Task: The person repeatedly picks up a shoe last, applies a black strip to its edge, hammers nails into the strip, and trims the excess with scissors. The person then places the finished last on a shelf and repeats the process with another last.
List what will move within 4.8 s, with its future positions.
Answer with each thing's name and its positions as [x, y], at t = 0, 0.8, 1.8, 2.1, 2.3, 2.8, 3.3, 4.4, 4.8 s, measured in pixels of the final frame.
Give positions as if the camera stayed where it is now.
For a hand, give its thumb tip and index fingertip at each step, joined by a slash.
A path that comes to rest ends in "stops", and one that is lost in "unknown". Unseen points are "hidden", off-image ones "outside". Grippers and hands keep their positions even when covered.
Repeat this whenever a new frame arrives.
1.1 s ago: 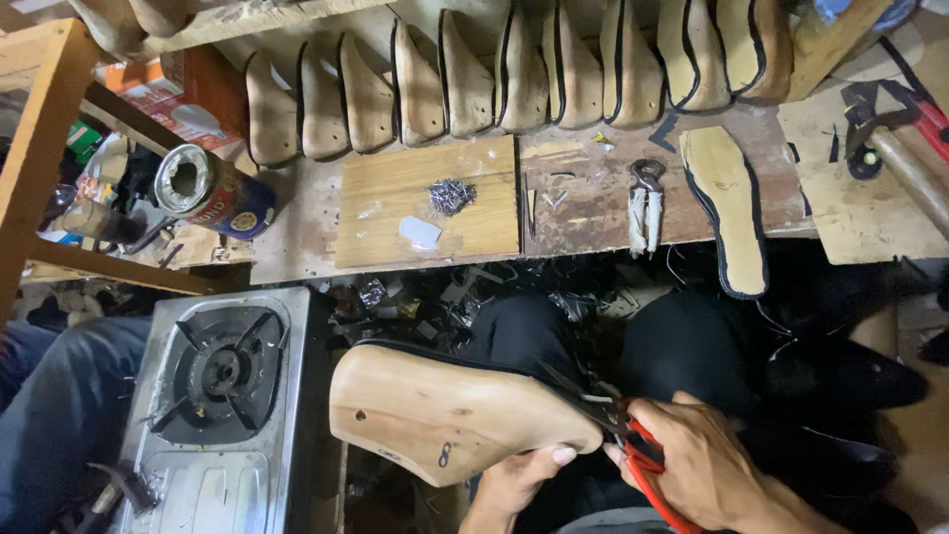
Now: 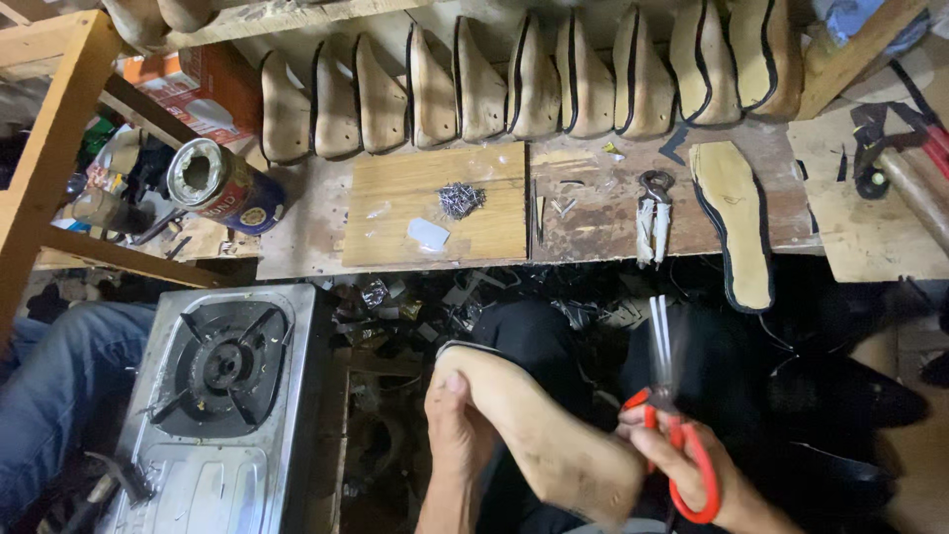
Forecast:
wooden shoe last with black edge strip: [546, 438] [529, 486] [544, 432] [551, 402] [551, 366] [186, 15] outside outside outside
red-handled scissors: [667, 415] [649, 447] [575, 208] stops
left hand: [456, 379]/[474, 361] [566, 454]/[569, 433] [534, 400]/[510, 352] [512, 455]/[519, 393] [513, 444]/[501, 391] [265, 123]/[189, 90] outside outside outside
right hand: [642, 431]/[623, 410] [662, 463]/[651, 428] [539, 346]/[542, 323] [568, 363]/[551, 336] [581, 308]/[572, 276] [635, 355]/[633, 330] [625, 386]/[621, 369] [587, 323]/[582, 296] [457, 43]/outside

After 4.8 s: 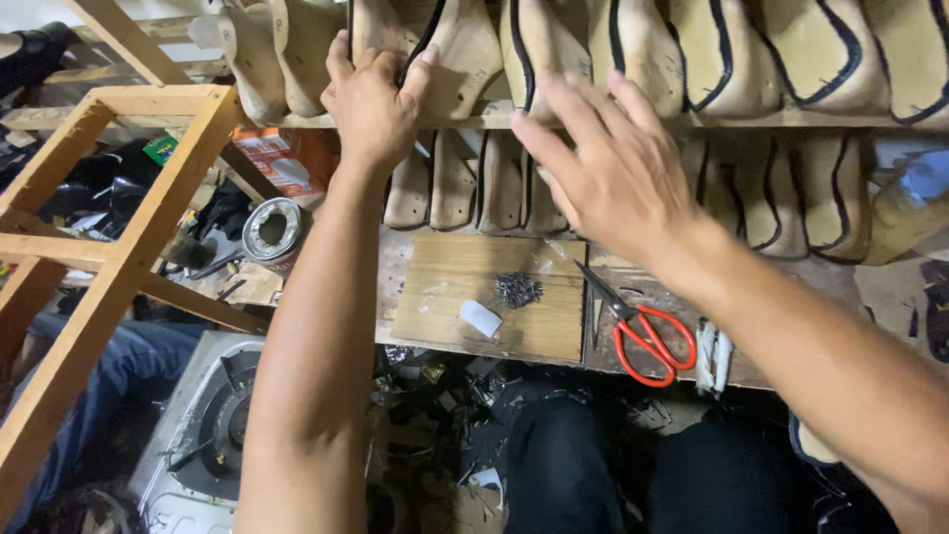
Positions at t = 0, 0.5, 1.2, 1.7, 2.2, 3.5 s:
wooden shoe last with black edge strip: [383, 33] [392, 62] [379, 74] [373, 87] stops
bare wooden shoe last: [304, 59] [304, 59] [304, 59] [301, 64] [299, 67] [656, 491]
left hand: [438, 46]/[410, 54] [390, 32]/[386, 13] [382, 32]/[381, 16] unknown
right hand: [552, 171]/[529, 127] [530, 117]/[524, 82] [529, 115]/[522, 85] [586, 434]/[562, 392] [762, 484]/[753, 436] [799, 450]/[790, 380]

